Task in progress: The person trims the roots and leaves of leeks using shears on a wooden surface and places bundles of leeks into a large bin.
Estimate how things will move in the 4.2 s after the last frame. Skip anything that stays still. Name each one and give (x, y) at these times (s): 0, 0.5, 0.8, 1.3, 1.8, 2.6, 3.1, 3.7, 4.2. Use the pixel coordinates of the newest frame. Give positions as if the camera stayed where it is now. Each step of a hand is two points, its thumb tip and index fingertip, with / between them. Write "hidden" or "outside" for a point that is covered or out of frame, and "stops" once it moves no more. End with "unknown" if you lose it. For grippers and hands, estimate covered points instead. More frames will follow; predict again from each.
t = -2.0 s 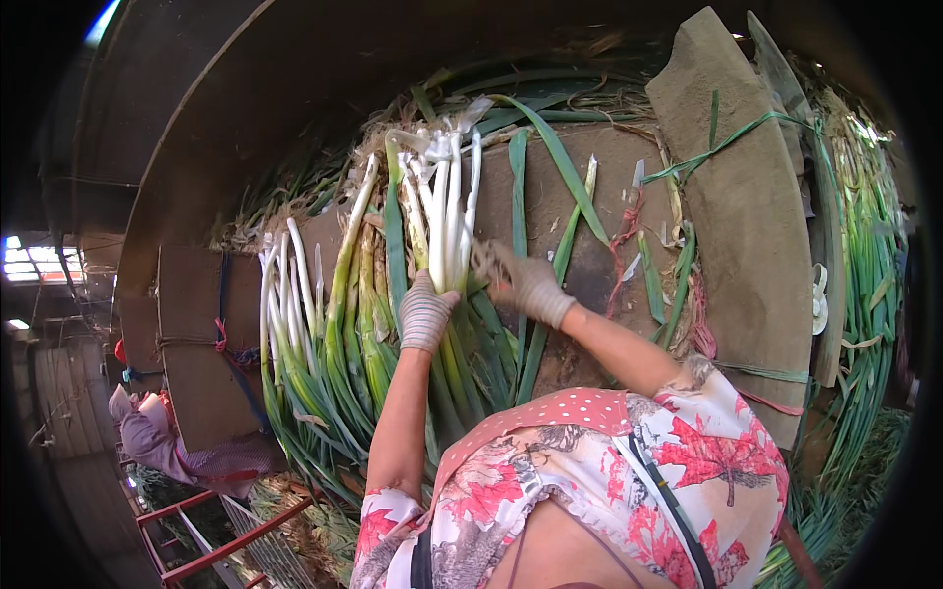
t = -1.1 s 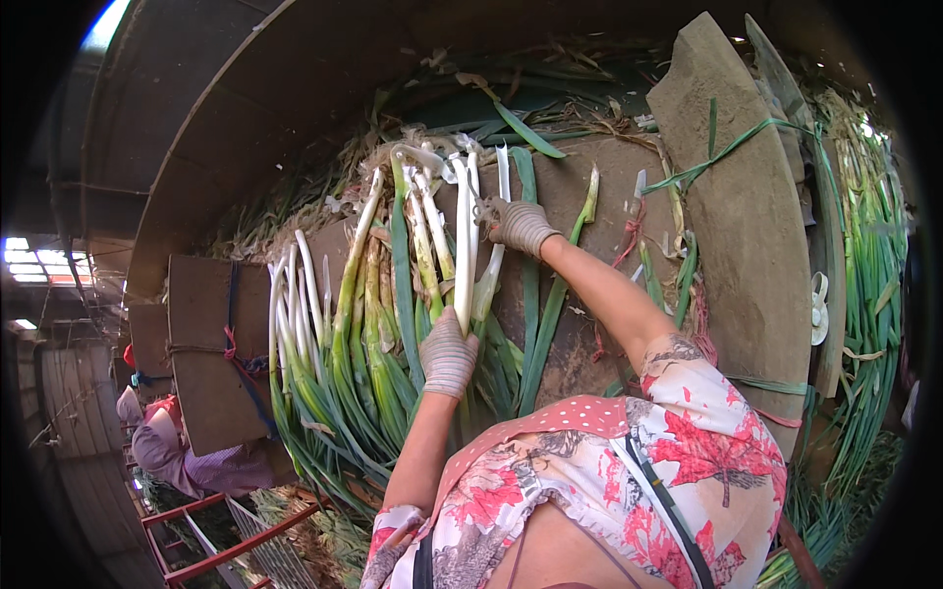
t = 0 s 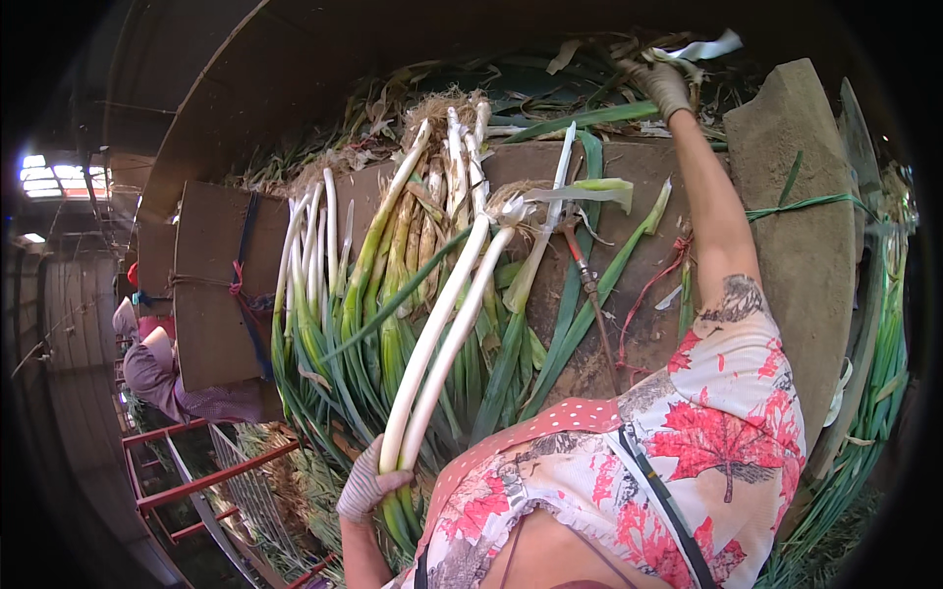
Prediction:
red-handled metal trimming tool: (573, 241) (573, 241) (573, 241) (581, 240) (575, 275) (512, 339) (493, 170) (514, 349) (498, 290)
pair of long white leeks: (417, 390) (386, 406) (355, 389) (274, 290) (303, 300) stops
pair of rooted leeks: hidden hidden hidden (454, 266) (454, 266) (464, 273) (473, 272) (381, 303) (435, 307)
left hand: (414, 479)/(403, 442) (375, 484)/(365, 446) (336, 454)/(330, 423) (268, 324)/(248, 300) (383, 300)/(363, 283) (473, 303)/(455, 275) (483, 304)/(459, 283) (403, 305)/(399, 299) (458, 321)/(451, 299)
right hand: (621, 63)/(631, 61) (611, 126)/(616, 90) (517, 193)/(506, 185) (582, 264)/(604, 231) (581, 296)/(588, 248) (527, 360)/(525, 306) (499, 188)/(503, 161) (533, 373)/(521, 318) (512, 312)/(513, 263)

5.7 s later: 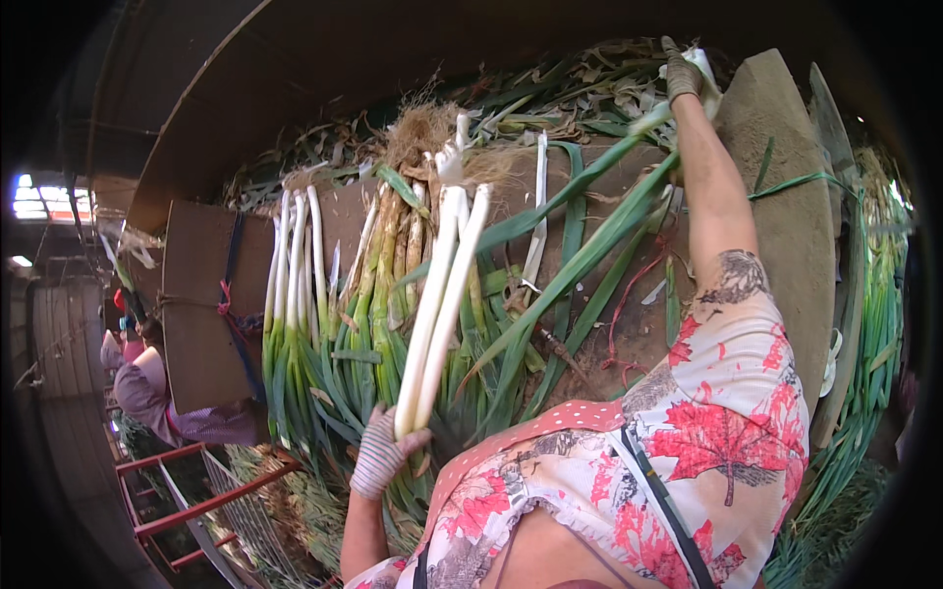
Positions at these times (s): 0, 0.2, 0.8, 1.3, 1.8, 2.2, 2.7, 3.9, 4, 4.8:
red-handled metal trimming tool: (522, 305) (522, 305) (525, 310) (534, 351) (516, 368) (475, 214) (507, 318) (497, 325) (502, 335) (467, 224)
pair of rooted leeks: (417, 390) (424, 375) (264, 321) (300, 323) stops
slender curved leek: hidden hidden (457, 294) (457, 294) (457, 294) (465, 292) (407, 297) (437, 302) (438, 306) (421, 300)
left hand: (434, 432)/(417, 407) (430, 416)/(413, 403) (283, 345)/(259, 320) (458, 327)/(443, 297) (405, 309)/(393, 283) (481, 328)/(466, 295) (424, 306)/(421, 287) (454, 324)/(439, 307) (454, 319)/(440, 303) (445, 323)/(440, 306)
right hand: (659, 53)/(643, 74) (541, 123)/(556, 96) (538, 311)/(541, 263) (548, 371)/(544, 323) (537, 387)/(526, 344) (489, 233)/(494, 207) (522, 334)/(505, 292) (512, 337)/(507, 296) (518, 360)/(513, 317) (481, 243)/(483, 217)

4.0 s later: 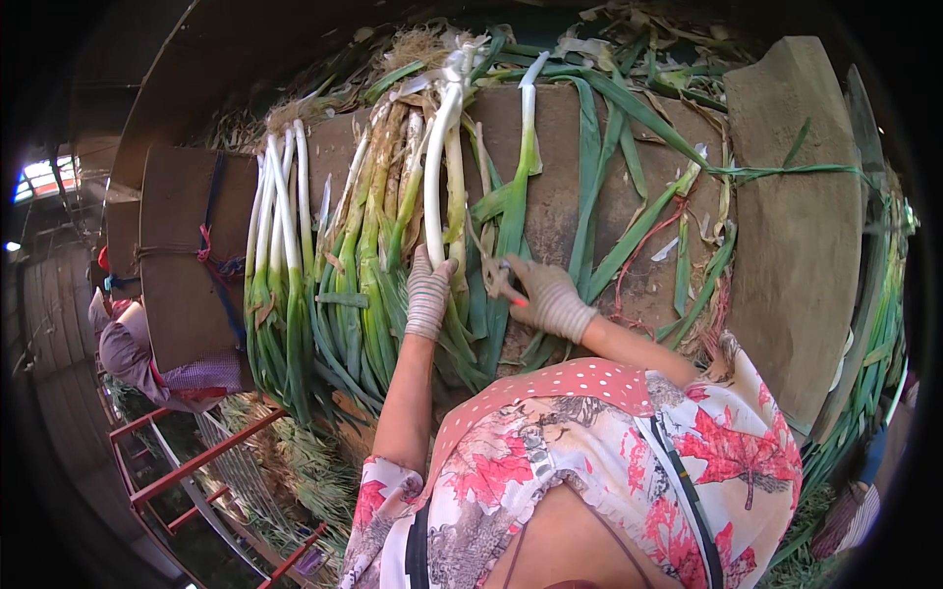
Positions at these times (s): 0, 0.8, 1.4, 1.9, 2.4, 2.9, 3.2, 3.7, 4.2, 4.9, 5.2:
red-handled metal trimming tool: (501, 281) (468, 161) (546, 260) (552, 273) (552, 273) (552, 273) (552, 273) (552, 273) (552, 273) (601, 274) (590, 253)
slender curved leek: (435, 247) (419, 242) (425, 257) (428, 260) (367, 272) (386, 310) (420, 228) (400, 336) (198, 336) (256, 272) (256, 272)
thick pale leek: (457, 228) (457, 228) (477, 257) (463, 279) (393, 275) (401, 327) (449, 267) (445, 273) (445, 273) (445, 273) (446, 256)
left hand: (450, 262)/(434, 244) (440, 266)/(435, 248) (459, 303)/(452, 254) (448, 290)/(455, 272) (370, 304)/(392, 292) (385, 321)/(417, 310) (434, 240)/(441, 237) (409, 381)/(407, 362) (220, 357)/(198, 335) (545, 189)/(545, 185) (529, 137)/(519, 108)
right hand: (517, 310)/(513, 262) (483, 181)/(486, 154) (516, 260)/(528, 222) (546, 47)/(537, 65) (603, 53)/(614, 17) (654, 14)/(662, 15) (546, 202)/(548, 159) (502, 137)/(483, 139) (587, 96)/(597, 96) (592, 294)/(625, 247) (586, 287)/(619, 238)

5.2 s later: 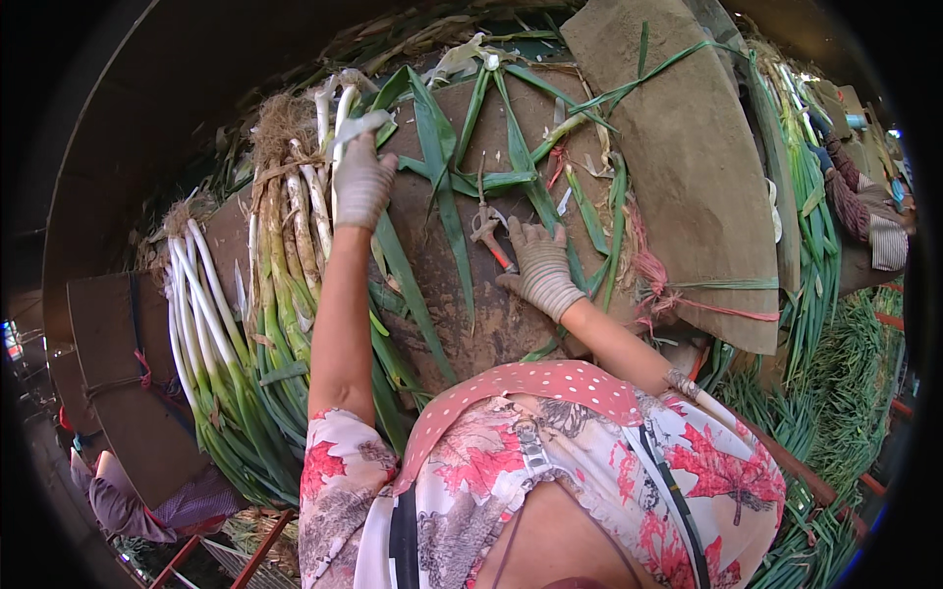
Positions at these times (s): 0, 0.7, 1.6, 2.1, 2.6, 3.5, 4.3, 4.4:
red-handled metal trimming tool: (492, 240) (468, 282) (443, 341) (472, 335) (415, 292) (394, 202) (456, 230) (456, 230)
thick pale leek: (357, 293) (347, 255) (372, 314) (391, 286) (353, 255) (381, 243) (395, 260) (377, 281)
left hand: (397, 158)/(380, 136) (367, 264)/(342, 255) (390, 338)/(369, 334) (385, 319)/(392, 316) (370, 280)/(353, 260) (397, 252)/(371, 238) (406, 280)/(400, 265) (394, 292)/(389, 283)
right hand: (505, 275)/(516, 216) (484, 299)/(464, 246) (471, 350)/(439, 308) (496, 350)/(464, 304) (441, 305)/(418, 260) (405, 221)/(403, 178) (421, 91)/(417, 86) (442, 37)/(435, 37)

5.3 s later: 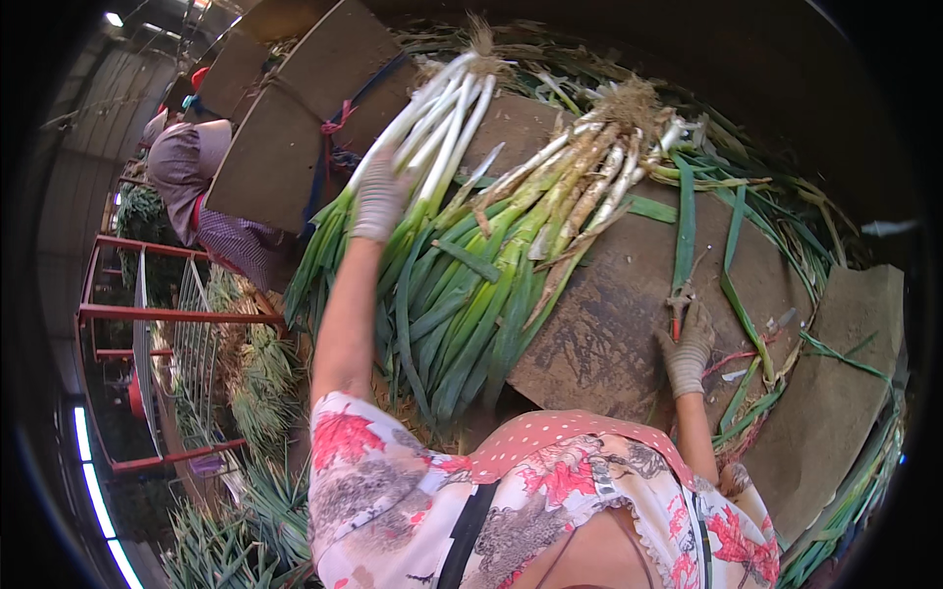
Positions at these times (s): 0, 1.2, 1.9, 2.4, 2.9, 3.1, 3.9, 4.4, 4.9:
red-handled metal trimming tool: (678, 311) (578, 368) (620, 188) (601, 251) (610, 217) (598, 246) (592, 298) (588, 383) (599, 318)
thick pale leek: (386, 159) (370, 185) (370, 185) hidden hidden hidden hidden hidden hidden
pair of thick leafy leeks: (530, 206) (543, 262) (552, 248) (540, 269) (521, 311) (510, 311) (535, 267) (562, 285) (560, 280)
left hand: (408, 170)/(393, 141) (526, 282)/(514, 260) (547, 281)/(527, 248) (530, 308)/(518, 269) (514, 343)/(513, 311) (501, 343)/(501, 315) (532, 281)/(531, 266) (568, 307)/(542, 281) (565, 306)/(543, 279)
right hand: (659, 331)/(693, 297) (583, 391)/(593, 331) (617, 213)/(631, 185) (602, 273)/(619, 235) (606, 241)/(626, 214) (601, 270)/(606, 231) (596, 323)/(611, 268) (589, 407)/(603, 350) (600, 346)/(620, 297)

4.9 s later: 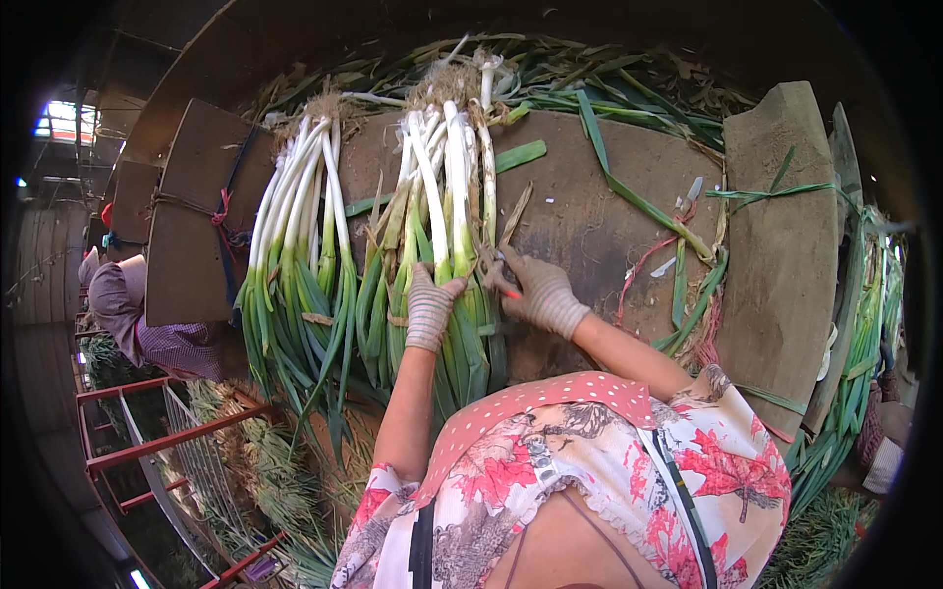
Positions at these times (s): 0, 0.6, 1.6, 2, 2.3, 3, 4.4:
red-handled metal trimming tool: (497, 277) (477, 198) (553, 259) stops
pair of thick leafy leeks: (449, 261) (419, 257) (455, 309) (464, 325) (452, 336) (164, 336) (252, 260)
left hand: (463, 281)/(437, 267) (424, 282)/(423, 253) (447, 364)/(467, 332) (458, 379)/(474, 341) (448, 402)/(470, 360) (175, 353)/(180, 324) (168, 309)/(174, 307)
right hand: (511, 301)/(510, 250) (483, 221)/(480, 181) (644, 80)/(661, 81) (549, 94)/(547, 93) (595, 107)/(605, 61) (594, 120)/(603, 86) (646, 240)/(657, 220)

